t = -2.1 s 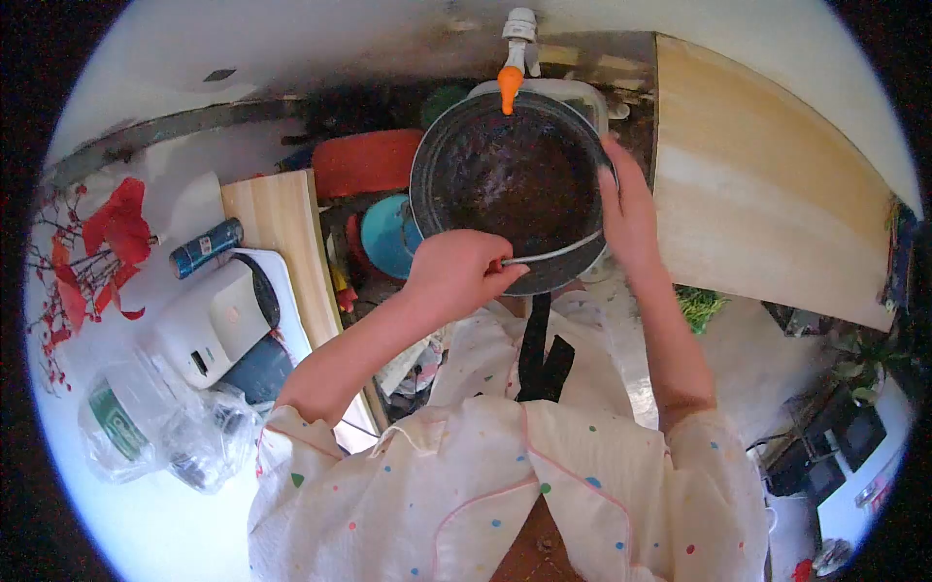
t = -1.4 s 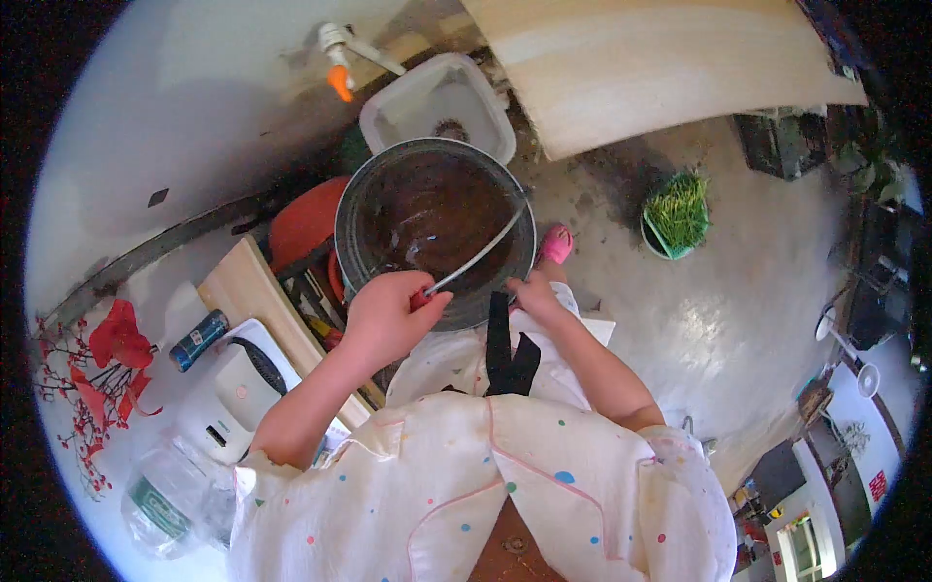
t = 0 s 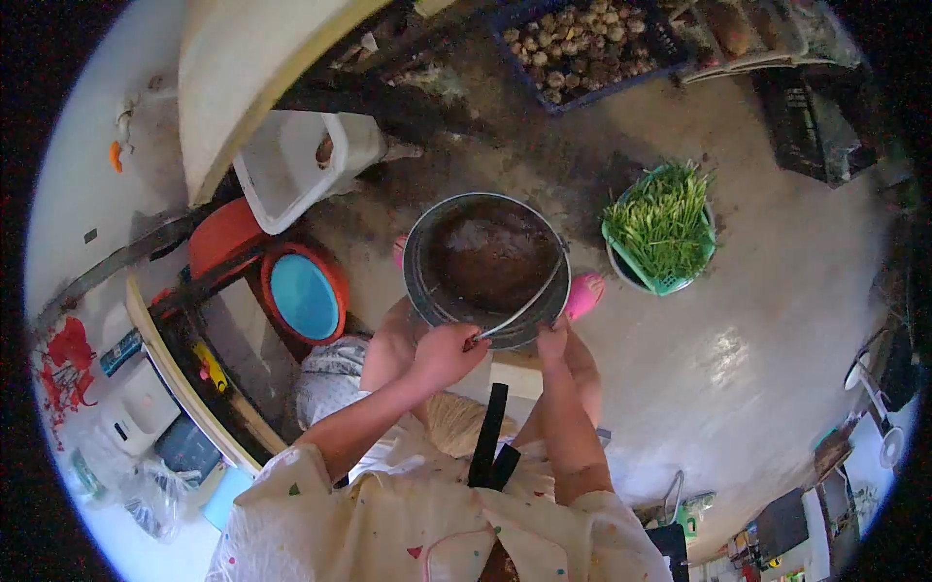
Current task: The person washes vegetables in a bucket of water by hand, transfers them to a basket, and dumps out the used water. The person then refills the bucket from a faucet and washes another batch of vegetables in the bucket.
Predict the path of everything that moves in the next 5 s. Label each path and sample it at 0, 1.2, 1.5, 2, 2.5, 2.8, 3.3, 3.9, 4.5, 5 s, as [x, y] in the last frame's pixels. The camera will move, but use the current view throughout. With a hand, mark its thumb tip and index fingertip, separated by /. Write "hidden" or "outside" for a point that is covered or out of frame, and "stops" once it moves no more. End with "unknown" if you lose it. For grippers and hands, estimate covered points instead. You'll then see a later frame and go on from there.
left hand: [486, 344]/[473, 346] [449, 258]/[445, 255] [440, 245]/[433, 219] [418, 392]/[412, 388] [433, 426]/[428, 421] [435, 426]/[431, 425] [500, 418]/[501, 411] [628, 271]/[627, 255] [653, 256]/[647, 238] [647, 266]/[652, 261]
right hand: [537, 321]/[546, 307] [549, 258]/[563, 228] [562, 254]/[574, 226] [572, 394]/[575, 383] [530, 403]/[522, 397] [566, 429]/[572, 427] [639, 430]/[641, 426] [670, 259]/[703, 244] [664, 247]/[693, 231] [656, 275]/[699, 240]

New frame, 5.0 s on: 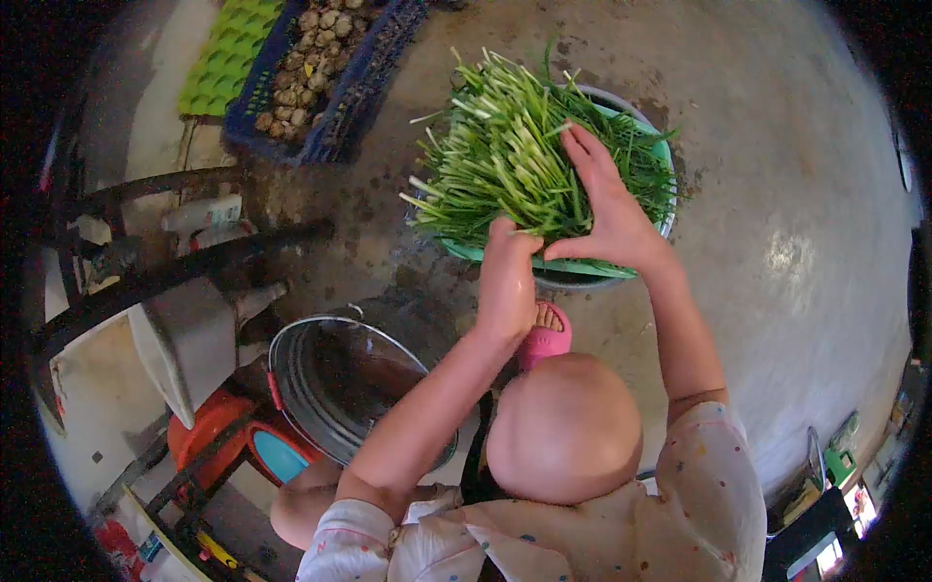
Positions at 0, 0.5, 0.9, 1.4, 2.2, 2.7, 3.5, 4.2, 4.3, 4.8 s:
bunch of green chives: [532, 163] [529, 151] [564, 179] [543, 207] [666, 140] [756, 126] [807, 171] outside [240, 579] [361, 403]
left hand: [534, 249]/[537, 232] [500, 272]/[493, 244] [522, 250]/[508, 221] [521, 258]/[531, 239] [518, 228]/[520, 173] [512, 219]/[523, 168] [518, 216]/[515, 175] [285, 399]/[387, 351] [239, 434]/[297, 386] [329, 407]/[324, 389]
right hand: [545, 254]/[573, 128] [542, 196]/[567, 133] [583, 236]/[608, 178] [548, 247]/[556, 165] [642, 233]/[655, 188] [744, 169]/[761, 138] unknown

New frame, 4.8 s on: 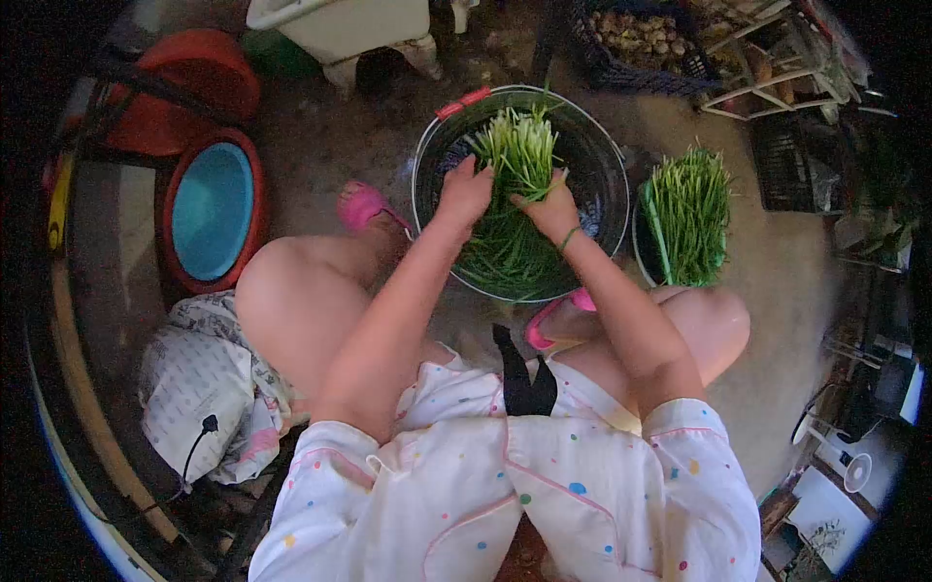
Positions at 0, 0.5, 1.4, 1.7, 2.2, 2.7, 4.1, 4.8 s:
green plastic basket of chives: [684, 221] [684, 221] [684, 221] [686, 220] [694, 226] [735, 215] [803, 254] [779, 240]
shallow steel basin: [663, 240] [663, 240] [663, 240] [663, 240] [663, 240] hidden [685, 231] [671, 211]
left hand: [492, 168]/[473, 156] [496, 218]/[478, 183] [643, 208]/[642, 200] [678, 232]/[677, 226] [666, 247]/[654, 247] [709, 229]/[703, 226] [798, 219]/[791, 221] [742, 234]/[727, 221]
right hand: [514, 194]/[543, 162] [506, 207]/[532, 179] [698, 235]/[694, 230] [675, 261]/[655, 258] [680, 268]/[673, 266] [718, 297]/[709, 282] [747, 260]/[736, 250] [767, 208]/[748, 181]

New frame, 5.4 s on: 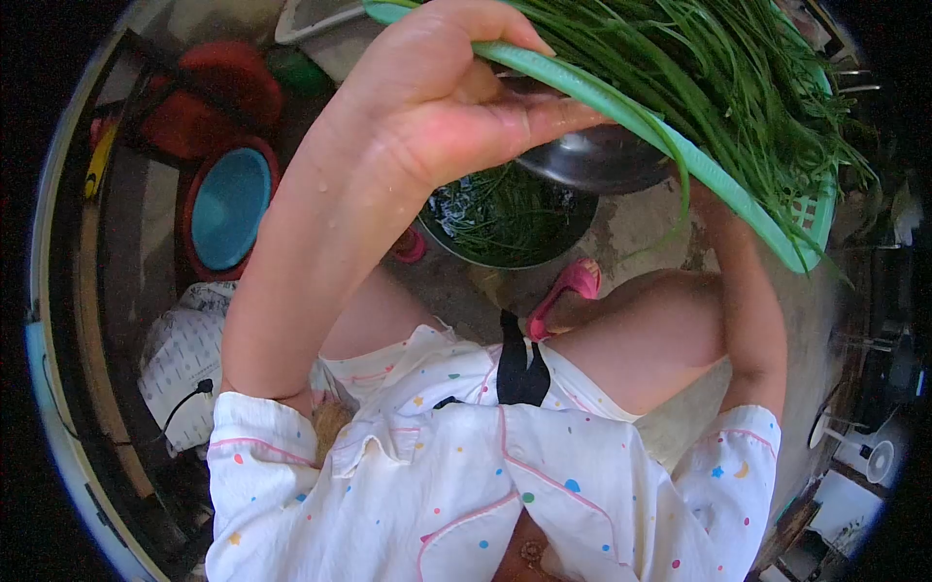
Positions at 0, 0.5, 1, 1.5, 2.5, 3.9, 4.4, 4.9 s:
bunch of green chives: [502, 214] [502, 214] [502, 214] [502, 214] [477, 189] [474, 186] [477, 186] [487, 212]
green plastic basket of chives: [677, 102] [725, 139] [709, 161] [679, 183] [660, 170] stops
shallow steel basin: [597, 153] [674, 195] [655, 231] [650, 211] stops
left hand: [537, 42]/[527, 52] [669, 85]/[671, 89] [670, 165]/[667, 170] [633, 188]/[631, 191] [429, 164]/[418, 173] [445, 160]/[428, 152] [431, 178]/[412, 176] [473, 193]/[455, 207]
right hand: [723, 123]/[699, 106] [723, 225]/[715, 227] [680, 246]/[669, 239] [661, 261]/[656, 255] [512, 156]/[536, 138] [468, 132]/[468, 116] [474, 156]/[482, 145] [478, 166]/[507, 146]

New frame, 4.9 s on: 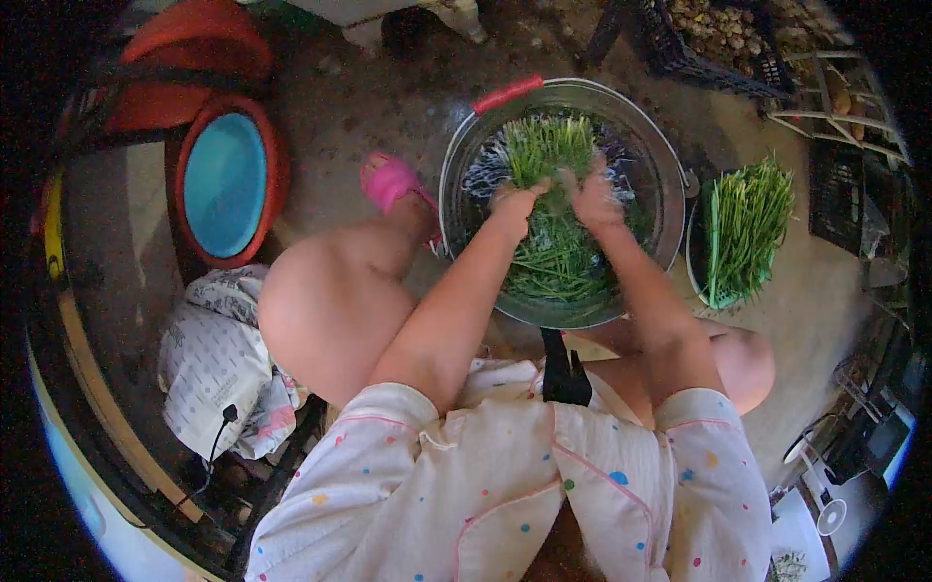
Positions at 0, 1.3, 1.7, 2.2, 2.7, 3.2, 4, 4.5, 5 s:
left hand: [543, 183]/[516, 184] [540, 178]/[481, 167] [554, 166]/[527, 171] [524, 157]/[499, 165] [548, 156]/[500, 172] [545, 159]/[545, 168] [535, 166]/[512, 164] [540, 148]/[542, 152] [524, 135]/[540, 143]
right hand: [562, 168]/[599, 147] [567, 174]/[608, 152] [564, 170]/[599, 154] [541, 234]/[542, 226] [562, 167]/[603, 151] [573, 172]/[590, 177] [569, 163]/[611, 148] [565, 146]/[568, 146] [544, 173]/[560, 149]

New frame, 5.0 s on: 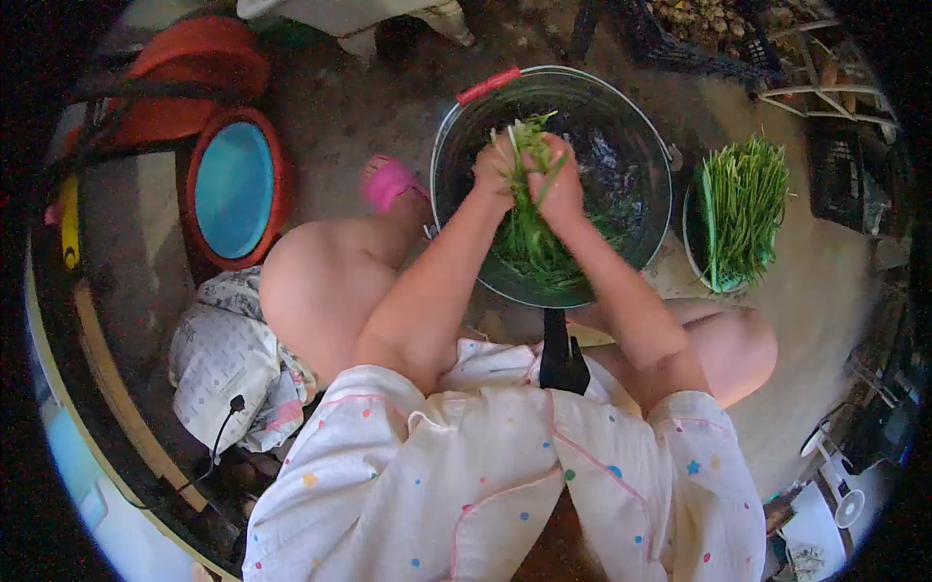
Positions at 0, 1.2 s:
left hand: [509, 125]/[527, 133] [533, 181]/[520, 182]
right hand: [530, 159]/[544, 135] [557, 174]/[569, 176]

